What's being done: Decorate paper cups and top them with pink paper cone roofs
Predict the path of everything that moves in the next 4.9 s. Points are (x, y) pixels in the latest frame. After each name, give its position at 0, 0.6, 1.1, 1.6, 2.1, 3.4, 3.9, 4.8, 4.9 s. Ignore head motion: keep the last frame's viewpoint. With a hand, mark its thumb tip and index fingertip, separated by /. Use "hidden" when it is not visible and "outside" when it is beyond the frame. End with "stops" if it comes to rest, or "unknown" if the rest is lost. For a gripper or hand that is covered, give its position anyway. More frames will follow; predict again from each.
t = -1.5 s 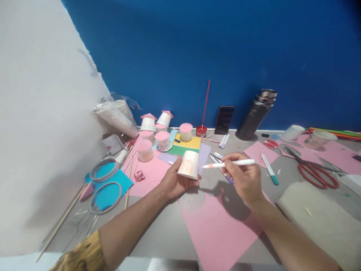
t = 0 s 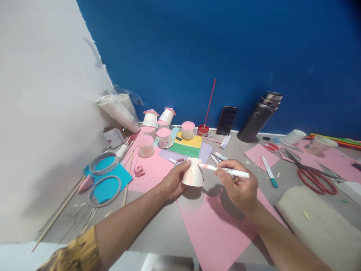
white marker with peach tip: (223, 170) (225, 169) (228, 169) (227, 173) (228, 172) (233, 165) (231, 164) (220, 174) (220, 174)
left hand: (192, 160)/(199, 165) (191, 160)/(200, 164) (189, 159)/(202, 162) (189, 159)/(201, 162) (189, 159)/(202, 162) (188, 157)/(201, 162) (202, 180)/(203, 162) (207, 181)/(199, 169) (207, 181)/(199, 169)
right hand: (218, 169)/(217, 171) (221, 167)/(219, 170) (222, 166)/(221, 170) (222, 171)/(220, 174) (222, 169)/(221, 174) (228, 163)/(227, 164) (225, 163)/(225, 163) (213, 173)/(211, 173) (213, 173)/(211, 173)

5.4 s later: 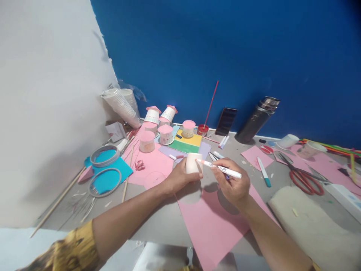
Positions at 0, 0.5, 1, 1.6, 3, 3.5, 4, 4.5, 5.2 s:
white marker with peach tip: (220, 169) (221, 169) (221, 167) (223, 166) (221, 169) (223, 168) (230, 164) (234, 156) (223, 167)
left hand: (206, 176)/(199, 165) (206, 176)/(199, 166) (207, 176)/(201, 164) (202, 175)/(201, 164) (203, 176)/(200, 166) (203, 177)/(201, 166) (202, 173)/(200, 162) (192, 166)/(198, 158) (202, 176)/(198, 163)
right hand: (214, 167)/(212, 168) (215, 167)/(213, 170) (215, 166)/(213, 167) (218, 164)/(216, 166) (216, 168)/(215, 170) (218, 165)/(216, 168) (224, 163)/(222, 162) (230, 152)/(228, 155) (217, 167)/(215, 167)

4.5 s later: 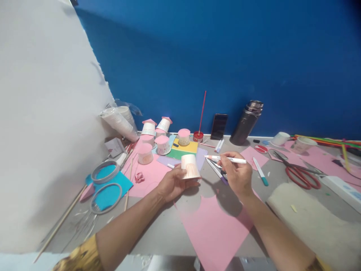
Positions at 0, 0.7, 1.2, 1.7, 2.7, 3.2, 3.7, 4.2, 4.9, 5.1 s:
white paper cup with peach drawing: (190, 166) (190, 173) (191, 173) (190, 172) (190, 172) (191, 174) (191, 170) (190, 168) (191, 169) (189, 171)
white marker with peach tip: (226, 159) (216, 171) (214, 171) (215, 170) (216, 170) (214, 171) (221, 167) (224, 160) (226, 157) (224, 156)
left hand: (188, 173)/(194, 165) (199, 182)/(195, 169) (199, 183)/(195, 170) (198, 181)/(194, 170) (198, 182)/(194, 169) (199, 183)/(196, 171) (196, 177)/(194, 166) (190, 170)/(194, 165) (186, 163)/(195, 166) (184, 161)/(196, 165)
right hand: (222, 156)/(221, 159) (210, 171)/(209, 171) (209, 170)/(208, 172) (211, 169)/(211, 171) (212, 169)/(211, 171) (210, 170)/(209, 172) (217, 166)/(215, 167) (219, 159)/(218, 161) (221, 154)/(221, 157) (219, 157)/(218, 155)

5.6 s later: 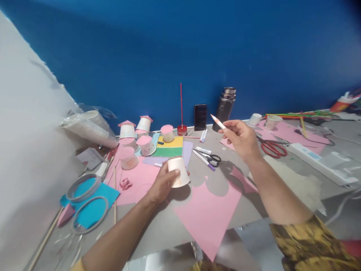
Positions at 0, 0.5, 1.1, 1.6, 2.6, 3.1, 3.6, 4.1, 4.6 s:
white paper cup with peach drawing: (178, 172) (184, 186) (188, 180) (186, 178) (156, 156) (173, 167) (171, 165) stops
white marker with peach tip: (223, 126) (219, 151) (221, 149) (216, 153) stops
left hand: (181, 170)/(181, 159) (186, 178)/(186, 161) (192, 185)/(191, 172) (191, 182)/(190, 169) (150, 150)/(151, 146) (178, 164)/(174, 158) (177, 166)/(171, 155) (171, 163)/(166, 153) (207, 211)/(209, 195)
right hand: (222, 131)/(222, 128) (221, 152)/(219, 151) (221, 152)/(220, 146) (220, 155)/(217, 153) (223, 152)/(221, 153) (224, 152)/(223, 153) (225, 151)/(224, 152) (235, 143)/(233, 153) (264, 133)/(260, 141)

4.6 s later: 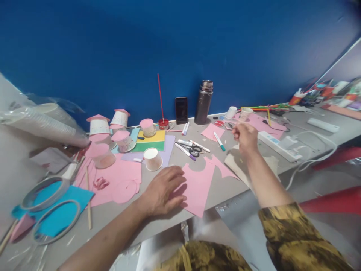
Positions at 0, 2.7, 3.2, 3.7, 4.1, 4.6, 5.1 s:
left hand: (185, 197)/(187, 183) (178, 185)/(181, 182) (182, 185)/(182, 186) (182, 187)/(180, 191) unknown
right hand: (236, 123)/(232, 130) (190, 138)/(191, 140) (195, 136)/(195, 139) (195, 137)/(196, 141) (199, 134)/(200, 138) (198, 136)/(199, 140) (196, 137)/(198, 141)

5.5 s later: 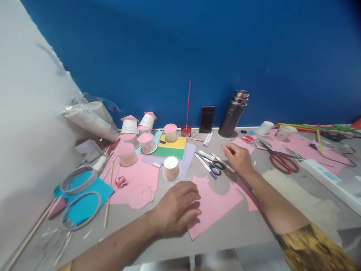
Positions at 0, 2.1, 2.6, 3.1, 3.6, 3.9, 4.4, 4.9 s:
right hand: (223, 148)/(224, 156) (212, 161)/(217, 170) (213, 158)/(221, 169) (215, 156)/(224, 167) (214, 156)/(222, 168) (232, 140)/(232, 151) (279, 126)/(276, 140) (249, 151)/(253, 157)

